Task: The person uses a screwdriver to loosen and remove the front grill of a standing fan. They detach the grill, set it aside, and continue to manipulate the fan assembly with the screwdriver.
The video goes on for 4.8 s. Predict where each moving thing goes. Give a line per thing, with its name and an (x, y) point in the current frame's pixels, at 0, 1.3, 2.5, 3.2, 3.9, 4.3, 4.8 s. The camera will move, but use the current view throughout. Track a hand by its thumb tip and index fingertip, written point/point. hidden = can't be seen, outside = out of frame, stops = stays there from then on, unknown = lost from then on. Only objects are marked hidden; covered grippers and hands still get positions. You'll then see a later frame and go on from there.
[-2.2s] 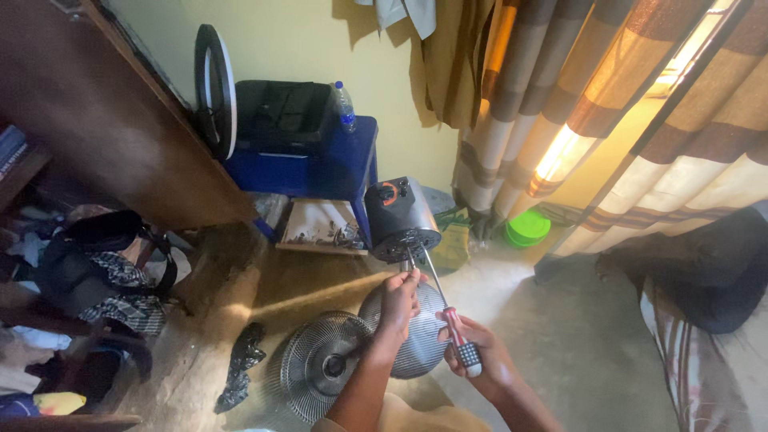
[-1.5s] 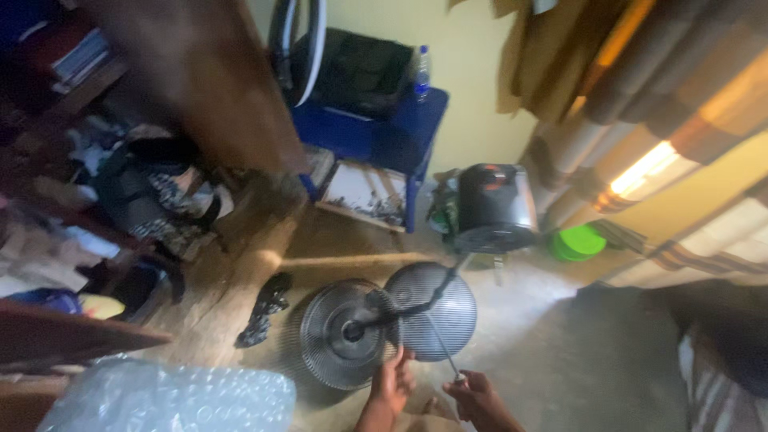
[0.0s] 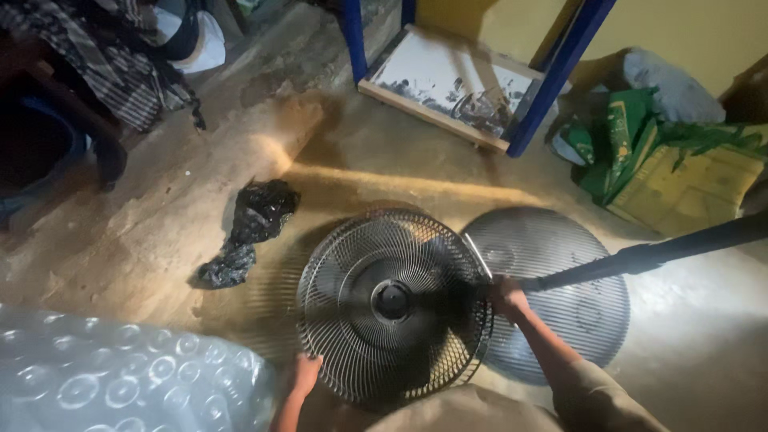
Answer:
screwdriver with stars-and-stripes handle: (484, 268) hidden hidden (586, 286) (566, 290) (557, 305) (547, 321)
black rear fan grille: (391, 302) (410, 347) (457, 254) (464, 251) (459, 251) (463, 261) (461, 284)
left hand: (329, 346)/(323, 355) (291, 354)/(285, 343) (331, 264)/(332, 266) (339, 269)/(337, 265) (336, 264)/(332, 265) (340, 273)/(338, 282) (344, 285)/(343, 275)
right hand: (478, 283)/(484, 285) (527, 375)/(529, 378) (549, 296)/(548, 289) (549, 281)/(553, 282) (540, 282)/(541, 292) (533, 290)/(535, 300) (539, 290)/(539, 296)

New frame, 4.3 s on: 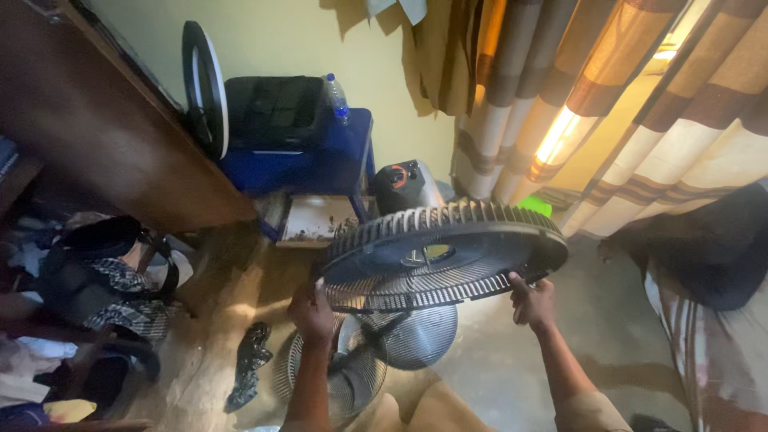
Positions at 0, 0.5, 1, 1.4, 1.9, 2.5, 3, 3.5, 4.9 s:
screwdriver with stars-and-stripes handle: (535, 285) (528, 303) (540, 305) (545, 326) (470, 339) (453, 325) (451, 328) (532, 356) (537, 355)
black rear fan grille: (434, 254) (435, 278) (433, 277) (425, 278) stops
small metal screws: hidden hidden hidden hidden (416, 328) (426, 332) (433, 339) (424, 359) hidden
left hand: (318, 282)/(317, 291) (323, 294)/(321, 283) (325, 313)/(329, 333) (390, 329)/(394, 334) (406, 305)/(422, 303) (412, 299)/(440, 291) (416, 301)/(451, 298) (412, 314)/(421, 337) (516, 383)/(525, 389)
right hand: (511, 273)/(514, 283) (517, 273)/(518, 279) (517, 295)/(520, 295) (522, 315)/(520, 318) (446, 342)/(446, 340) (438, 328)/(435, 307) (444, 332)/(442, 316) (490, 347)/(486, 341) (488, 362)/(485, 359)

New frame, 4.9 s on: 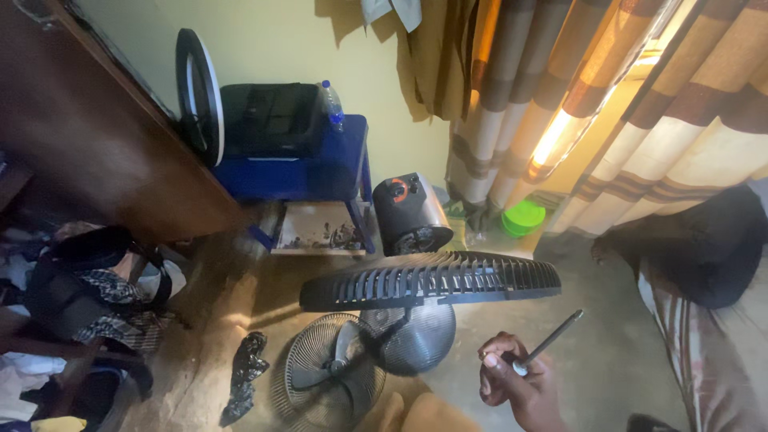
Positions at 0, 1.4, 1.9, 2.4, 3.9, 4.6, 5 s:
screwdriver with stars-and-stripes handle: (538, 350) (460, 358) (455, 360) (452, 364) (455, 360) (480, 364) (483, 361)
black rear fan grille: (430, 281) (430, 281) (430, 281) (430, 281) (430, 281) (423, 289) (418, 305)
left hand: (520, 374)/(529, 380) (411, 293)/(420, 295) (417, 301)/(423, 304) (416, 301)/(424, 302) (437, 311)/(439, 299) (367, 315)/(354, 301) (393, 308)/(387, 298)
right hand: (490, 358)/(487, 356) (462, 361)/(462, 387) (455, 363)/(459, 391) (453, 364)/(453, 397) (453, 384)/(448, 378) (476, 392)/(472, 377) (469, 371)/(466, 353)

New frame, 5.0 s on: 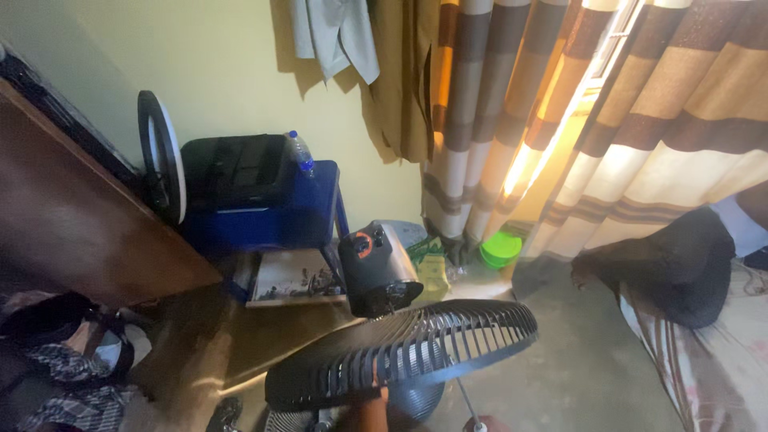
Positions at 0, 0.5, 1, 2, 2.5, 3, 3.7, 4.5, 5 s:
screwdriver with stars-and-stripes handle: (472, 410) (467, 404) (463, 410) (446, 371) (447, 364) (446, 355) stops
black rear fan grille: (402, 350) (410, 340) (391, 323) (407, 286) (405, 288) (391, 291) stops
left hand: (375, 356)/(370, 344) (376, 354)/(383, 345) (354, 358)/(358, 345) (344, 359)/(351, 349) (342, 363)/(349, 353) (328, 369)/(336, 358) (323, 363)/(336, 353) (323, 362)/(326, 353) (321, 363)/(321, 354)
right hand: (458, 423)/(454, 401) (456, 413)/(454, 395) outside/(459, 429) (440, 394)/(439, 393) (441, 381)/(439, 383) (450, 375)/(444, 375) (451, 374)/(440, 367) (454, 366)/(440, 364) (452, 365)/(437, 367)

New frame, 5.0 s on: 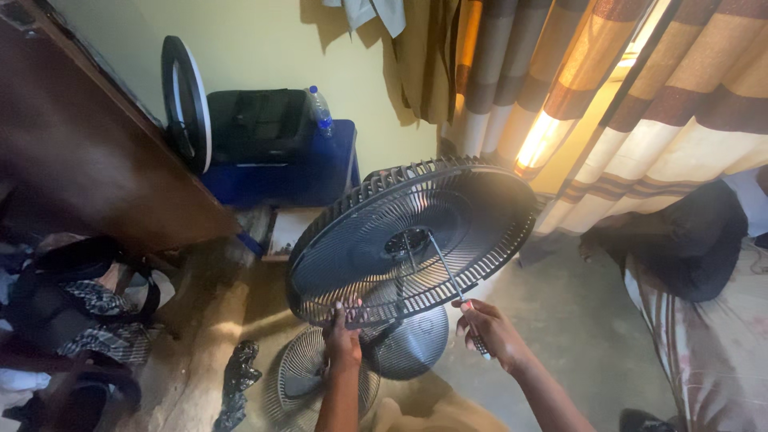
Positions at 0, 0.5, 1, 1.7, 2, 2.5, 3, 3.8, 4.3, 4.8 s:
screwdriver with stars-and-stripes handle: (460, 296) (459, 297) (461, 299) (467, 295) (473, 294) (474, 291) (475, 291) (472, 292) (469, 288) (467, 283)
left hand: (341, 307)/(339, 301) (339, 306)/(341, 301) (338, 301)/(336, 294) (336, 299)/(333, 291) (335, 302)/(333, 296) (334, 302)/(333, 297) (332, 305)/(330, 296) (332, 299)/(329, 290) (328, 296)/(320, 293) (330, 295)/(325, 288)
right hand: (466, 304)/(451, 308) (464, 300)/(448, 308) (467, 298)/(447, 305) (475, 295)/(455, 305) (478, 295)/(460, 303) (480, 293)/(464, 301) (480, 291)/(464, 299) (478, 293)/(462, 303) (473, 296)/(468, 300) (475, 301)/(474, 292)

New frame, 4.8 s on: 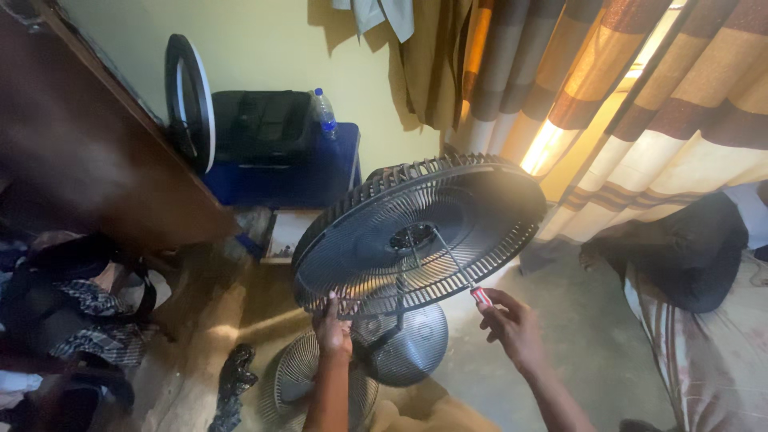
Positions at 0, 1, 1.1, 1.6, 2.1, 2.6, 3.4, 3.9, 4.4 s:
screwdriver with stars-and-stripes handle: (473, 287) (468, 287) (469, 288) (462, 287) (464, 285) (464, 282) (464, 280) (459, 280) (457, 285)
right hand: (481, 306)/(480, 296) (473, 319)/(485, 304) (478, 314)/(487, 302) (463, 322)/(477, 307) (477, 308)/(481, 301) (481, 304)/(479, 300) (474, 303)/(475, 297) (472, 297)/(466, 297) (472, 305)/(463, 309)

